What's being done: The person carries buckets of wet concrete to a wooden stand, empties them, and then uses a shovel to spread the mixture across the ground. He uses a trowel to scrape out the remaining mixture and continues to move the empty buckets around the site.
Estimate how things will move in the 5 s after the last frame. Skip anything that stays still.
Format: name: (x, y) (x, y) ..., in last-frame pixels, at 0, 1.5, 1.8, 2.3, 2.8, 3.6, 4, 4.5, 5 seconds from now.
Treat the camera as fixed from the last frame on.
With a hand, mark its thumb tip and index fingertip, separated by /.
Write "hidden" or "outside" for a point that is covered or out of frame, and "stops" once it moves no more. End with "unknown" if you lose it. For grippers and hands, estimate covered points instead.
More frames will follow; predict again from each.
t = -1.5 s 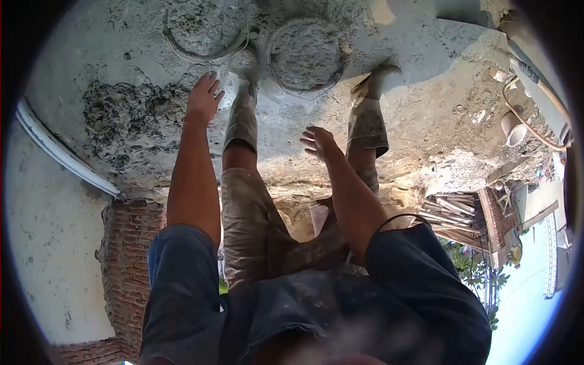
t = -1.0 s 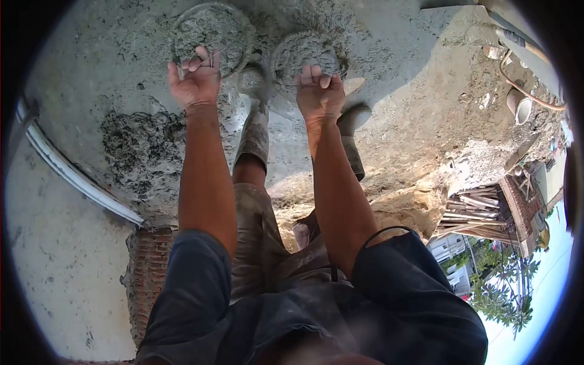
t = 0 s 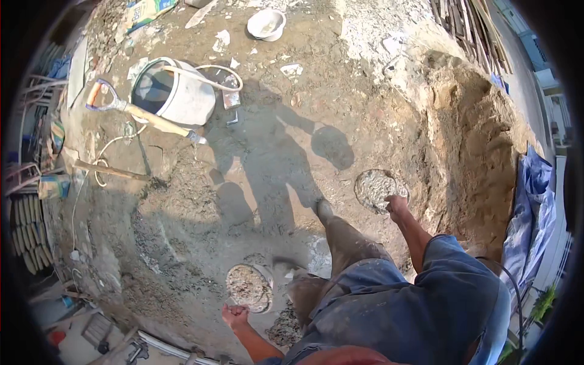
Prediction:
mortar-filled bucket with wire handle: (249, 287) outside outside outside outside outside outside outside hidden
mortar-filled bucket with wire handle: (377, 189) (433, 40) (428, 15) outside outside outside outside outside outside
left hand: (223, 304)/(230, 310) outside outside outside outside outside outside outside unknown
right hand: (385, 197)/(389, 197) (445, 41)/(445, 41) (442, 16)/(442, 16) outside outside outside outside outside outside

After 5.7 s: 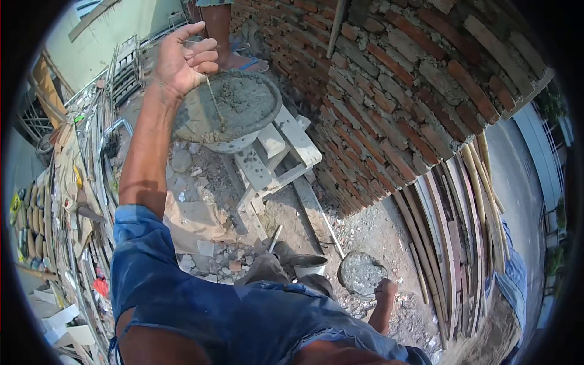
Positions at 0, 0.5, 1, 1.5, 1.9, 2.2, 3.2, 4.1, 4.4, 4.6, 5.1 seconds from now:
mortar-filled bucket with wire handle: (226, 109) (229, 85) (221, 90) (212, 97) (212, 97) (212, 97) (224, 87) stops
mortar-filled bucket with wire handle: (362, 275) (353, 273) (318, 216) (258, 120) (263, 124) (270, 123) (278, 120) stops
empty cement-stained bucket: hidden hidden hidden hidden hidden hidden hidden outside outside (455, 33) (373, 332)
left hand: (198, 23)/(189, 42) (205, 16)/(209, 27) unknown
right hand: (382, 278)/(383, 279) (375, 262)/(374, 264) unknown

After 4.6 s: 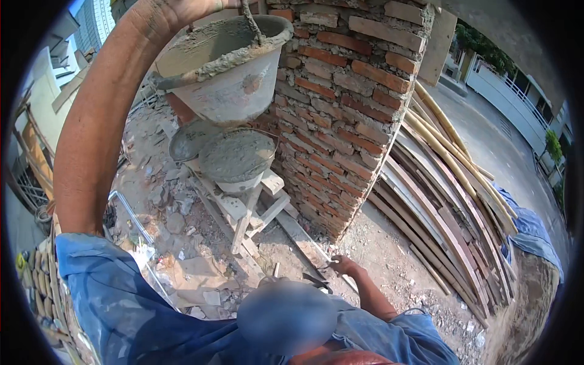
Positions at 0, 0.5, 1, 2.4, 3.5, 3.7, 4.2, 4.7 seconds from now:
mortar-filled bucket with wire handle: (236, 160) (236, 160) (236, 160) (236, 160) (223, 164) (225, 165) (228, 163) hidden
empty cement-stained bucket: (224, 71) (303, 257) (223, 343) outside outside outside (222, 357) (223, 344)
left hand: outside (172, 181)/(203, 198) (213, 343)/(215, 352) outside outside outside (207, 360)/(212, 362) (202, 347)/(209, 351)
right hand: (330, 262)/(334, 257) (354, 333)/(355, 331) (269, 162)/(268, 167) (260, 160)/(256, 163) (222, 111)/(224, 121) (223, 114)/(225, 126) (209, 103)/(209, 115) (331, 259)/(340, 257)

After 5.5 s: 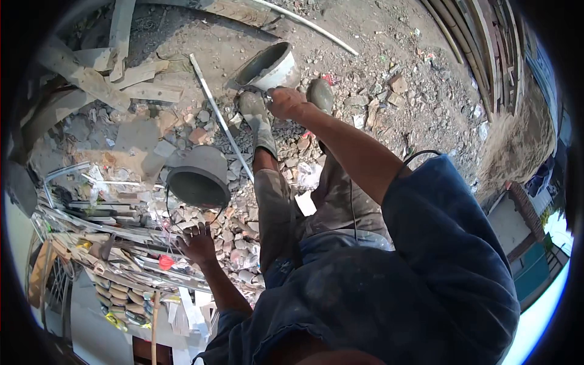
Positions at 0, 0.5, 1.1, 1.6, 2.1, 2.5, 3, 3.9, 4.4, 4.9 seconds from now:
empty cement-stained bucket: (198, 179) (216, 178) (219, 182) (524, 156) (516, 228) (471, 234) (447, 220) (489, 194) (496, 196) (502, 197)
empty white bucket: (269, 69) (272, 71) (342, 105) (468, 216) (479, 234) (459, 227) (444, 218) (476, 199) hidden hidden
left hand: (179, 234)/(187, 228) (196, 227)/(206, 223) (204, 205)/(208, 208) (516, 169)/(509, 169) (498, 242)/(502, 233) (482, 140)/(472, 123) (502, 152)/(492, 142) (494, 149)/(489, 151) unknown
right hand: (272, 101)/(275, 96) (236, 92)/(236, 90) (343, 168)/(347, 168) (493, 220)/(492, 206) (500, 244)/(505, 237) (461, 251)/(463, 248) (439, 239)/(444, 236) (486, 212)/(486, 210) unknown

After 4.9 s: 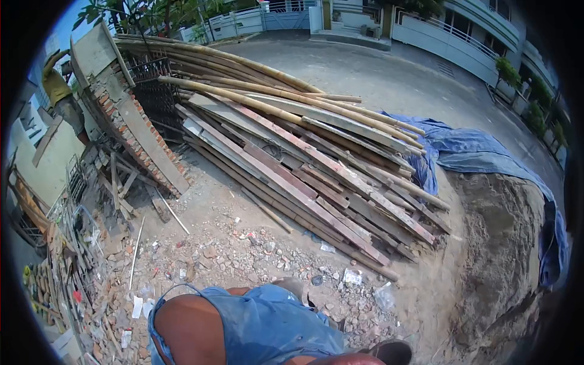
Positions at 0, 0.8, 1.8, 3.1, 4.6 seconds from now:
empty cement-stained bucket: (391, 353) outside outside hidden hidden
left hand: (256, 286)/(254, 288) (418, 340)/(406, 342) (476, 350)/(472, 347) unknown

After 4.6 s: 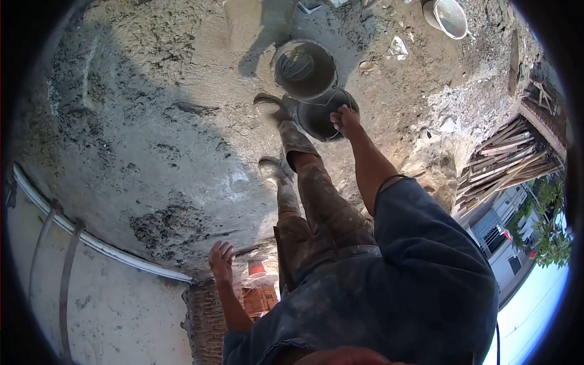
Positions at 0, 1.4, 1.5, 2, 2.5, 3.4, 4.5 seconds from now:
empty white bucket: (327, 114) (340, 114) stops
shovel with wooden shaft and orange grip: (260, 16) outside outside (228, 128) (264, 232) (249, 185) (245, 222)
left hand: (215, 248)/(219, 241) (293, 257)/(303, 253) (300, 244)/(306, 246) (279, 265)/(276, 259) (253, 337)/(254, 323) outside (266, 299)/(269, 297)

